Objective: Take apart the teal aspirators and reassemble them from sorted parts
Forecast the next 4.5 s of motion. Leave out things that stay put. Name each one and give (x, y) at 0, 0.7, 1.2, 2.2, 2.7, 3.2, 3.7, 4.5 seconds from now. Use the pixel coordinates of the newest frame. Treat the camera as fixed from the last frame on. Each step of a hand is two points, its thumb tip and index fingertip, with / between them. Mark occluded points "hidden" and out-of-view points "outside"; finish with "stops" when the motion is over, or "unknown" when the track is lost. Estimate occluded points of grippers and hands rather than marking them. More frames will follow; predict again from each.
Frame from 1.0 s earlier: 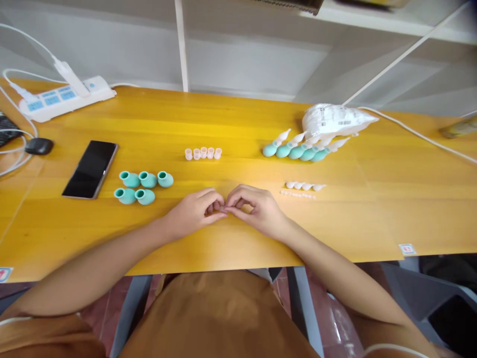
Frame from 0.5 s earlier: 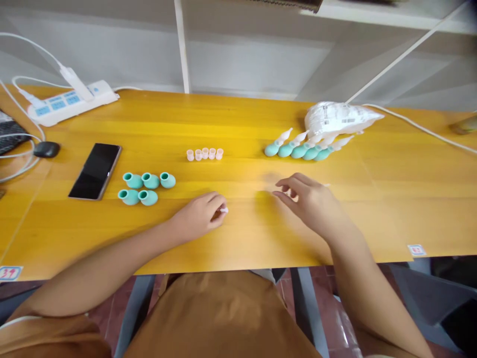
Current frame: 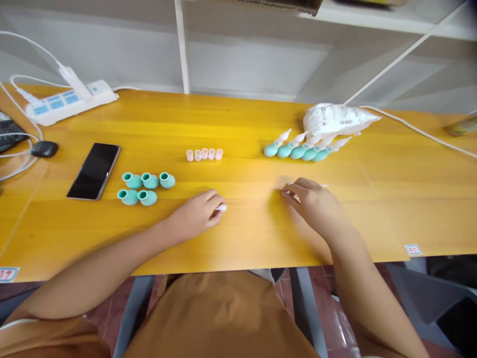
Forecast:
white pointed nozzle tip: (222, 208) (224, 193) (226, 195) (225, 194) (226, 193) (225, 192) (224, 196) (218, 199)
tiny translucent valve: (283, 193) (234, 184) (230, 191) hidden hidden hidden hidden hidden
left hand: (220, 209)/(222, 212) (227, 194)/(227, 192) (229, 197)/(230, 194) (229, 196)/(223, 195) (229, 195)/(222, 195) (228, 196)/(229, 193) (228, 199)/(227, 198) (216, 201)/(220, 202)
right hand: (286, 192)/(284, 194) (235, 185)/(233, 183) (232, 196)/(228, 194) (231, 202)/(223, 192) (233, 202)/(226, 188) (238, 195)/(229, 195) (238, 187)/(232, 189) (235, 184)/(230, 186)

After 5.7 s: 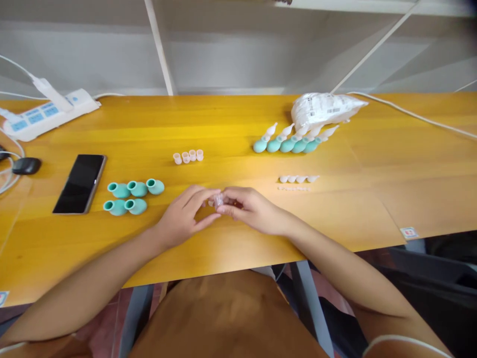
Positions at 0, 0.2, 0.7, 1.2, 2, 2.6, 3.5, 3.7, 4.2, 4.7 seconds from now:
clear connector tube: (219, 201) (223, 218) (221, 219) (220, 221) (204, 194) (208, 199) (209, 201) stops
tiny translucent valve: (279, 188) (279, 188) (280, 189) (281, 189) (215, 190) (215, 197) (217, 200) (216, 200) hidden hidden
left hand: (217, 213)/(222, 194) (222, 225)/(229, 209) (226, 232)/(230, 212) (226, 232)/(228, 214) (217, 207)/(213, 190) (221, 210)/(217, 196) (224, 213)/(217, 204) (223, 214)/(219, 201) stops
right hand: (216, 209)/(221, 213) (221, 224)/(222, 230) (261, 194)/(259, 194) (284, 191)/(282, 189) (220, 193)/(215, 191) (219, 202)/(211, 195) (219, 205)/(215, 195) (222, 206)/(214, 197) (227, 206)/(211, 202) (227, 207)/(214, 204)

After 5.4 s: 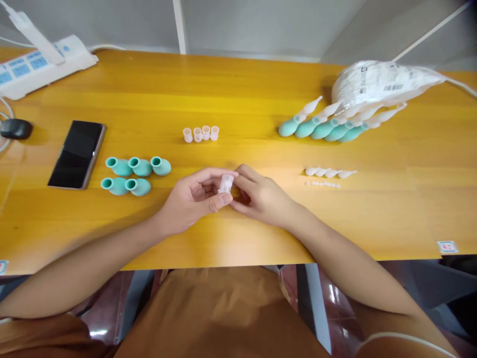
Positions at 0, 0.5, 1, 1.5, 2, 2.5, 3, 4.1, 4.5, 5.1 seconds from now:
white pointed nozzle tip: hidden (238, 179) (243, 172) (234, 186) (234, 185) (234, 187) (232, 192) (231, 197) (231, 189) (235, 189)
clear connector tube: (226, 184) (224, 185) (209, 185) (220, 190) (218, 190) (218, 189) (218, 194) (219, 198) (217, 190) (219, 191)
tiny translucent valve: hidden hidden hidden hidden (219, 187) (220, 187) (222, 194) (222, 198) (221, 189) (224, 195)
left hand: (235, 197)/(239, 180) (232, 197)/(239, 173) (225, 188)/(221, 185) (226, 195)/(227, 194) (231, 192)/(215, 187) (230, 195)/(216, 193) (230, 200)/(217, 198) (225, 203)/(217, 200) (223, 195)/(224, 187) (225, 196)/(224, 187)
right hand: (227, 199)/(224, 187) (235, 184)/(231, 182) (247, 170)/(242, 167) (240, 189)/(236, 184) (240, 186)/(235, 183) (243, 191)/(233, 190) (241, 197)/(237, 198) (237, 203)/(236, 202) (234, 195)/(232, 187) (237, 195)/(244, 194)

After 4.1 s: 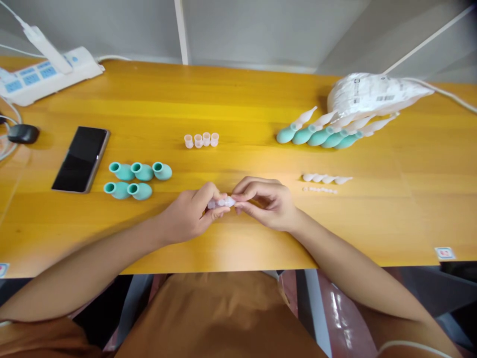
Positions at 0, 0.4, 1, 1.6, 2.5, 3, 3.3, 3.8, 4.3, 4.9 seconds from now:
white pointed nozzle tip: (230, 202) (230, 194) (234, 194) (245, 177) (245, 175) (241, 179) (240, 183) (243, 185) (243, 187) (240, 192)
clear connector tube: (218, 203) (217, 195) (219, 196) (231, 177) (231, 177) (228, 182) (230, 187) (231, 190) stops
teal aspirator bulb: (162, 171) (162, 171) (162, 171) (181, 174) (205, 178) (207, 187) (209, 193) (210, 194) stops
tiny translucent valve: (221, 203) (221, 194) (224, 199) (234, 177) (236, 176) (232, 180) (233, 186) (236, 192) (235, 193) (233, 196)
left hand: (224, 208)/(217, 205) (222, 199)/(224, 192) (224, 200)/(224, 192) (170, 165)/(174, 146) (207, 182)/(210, 177) (219, 188)/(219, 177) (222, 194)/(222, 187) (221, 195)/(221, 190) (225, 195)/(221, 186) (225, 198)/(220, 189)
right hand: (236, 208)/(235, 206) (233, 200)/(232, 192) (236, 200)/(243, 199) (250, 179)/(254, 179) (251, 172)/(252, 175) (248, 176)/(251, 177) (243, 184)/(237, 179) (240, 193)/(240, 186) (239, 193)/(233, 186) (239, 197)/(230, 191)

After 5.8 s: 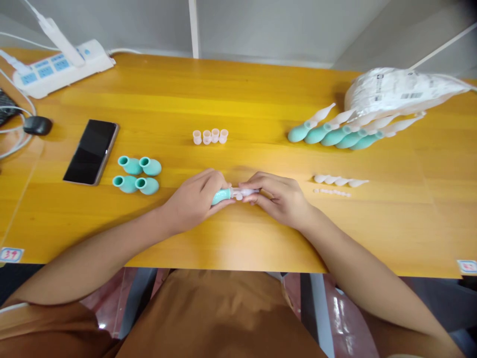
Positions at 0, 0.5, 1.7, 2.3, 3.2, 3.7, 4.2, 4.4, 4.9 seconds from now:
white pointed nozzle tip: (247, 192) (249, 192) (299, 106) (297, 112) (303, 107) stops
clear connector tube: (236, 193) (236, 194) (290, 115) (288, 120) (293, 118) stops
teal aspirator bulb: (220, 196) (219, 193) (280, 125) (278, 130) stops
white pointed nozzle tip: (320, 179) (320, 179) (320, 179) (320, 179) (320, 179) (246, 219) (236, 215) (236, 210) (236, 202)
left hand: (234, 201)/(225, 194) (233, 197)/(229, 186) (232, 205)/(237, 193) (231, 207)/(239, 192) (232, 207)/(239, 197) (246, 232)/(244, 211) (241, 219)/(237, 219) (239, 213)/(240, 213) (237, 204)/(238, 204)
right hand: (244, 200)/(237, 191) (242, 202)/(238, 190) (301, 92)/(294, 103) (299, 98)/(296, 107) (318, 174)/(319, 173) (256, 224)/(250, 222) (299, 204)/(292, 202) (323, 193)/(318, 189) (318, 190)/(311, 190)

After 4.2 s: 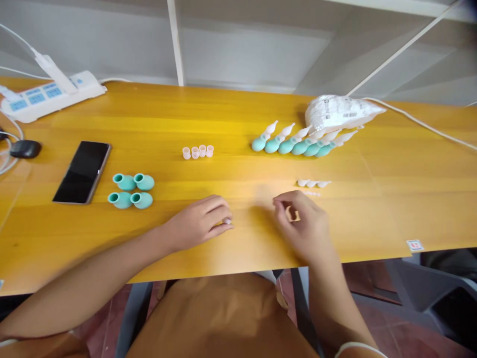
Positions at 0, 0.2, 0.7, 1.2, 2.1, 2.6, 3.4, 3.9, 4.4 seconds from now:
white pointed nozzle tip: (227, 221) (227, 216) (226, 209) (218, 195) (226, 200) (225, 196) (223, 194) (222, 199) (220, 201)
tiny translucent valve: (290, 194) (290, 194) (289, 192) (232, 189) (230, 198) hidden hidden hidden hidden
left hand: (232, 224)/(229, 224) (230, 218)/(230, 218) (227, 210)/(229, 210) (221, 199)/(218, 192) (228, 205)/(223, 198) (228, 201)/(219, 193) (227, 200)/(220, 191) (225, 201)/(224, 198) (220, 202)/(226, 203)
right hand: (279, 206)/(273, 205) (299, 195)/(294, 193) (294, 193)/(289, 193) (234, 192)/(232, 192) (231, 206)/(226, 199) (231, 207)/(221, 192) (269, 174)/(259, 172) (307, 174)/(315, 176) (305, 182)/(307, 181)

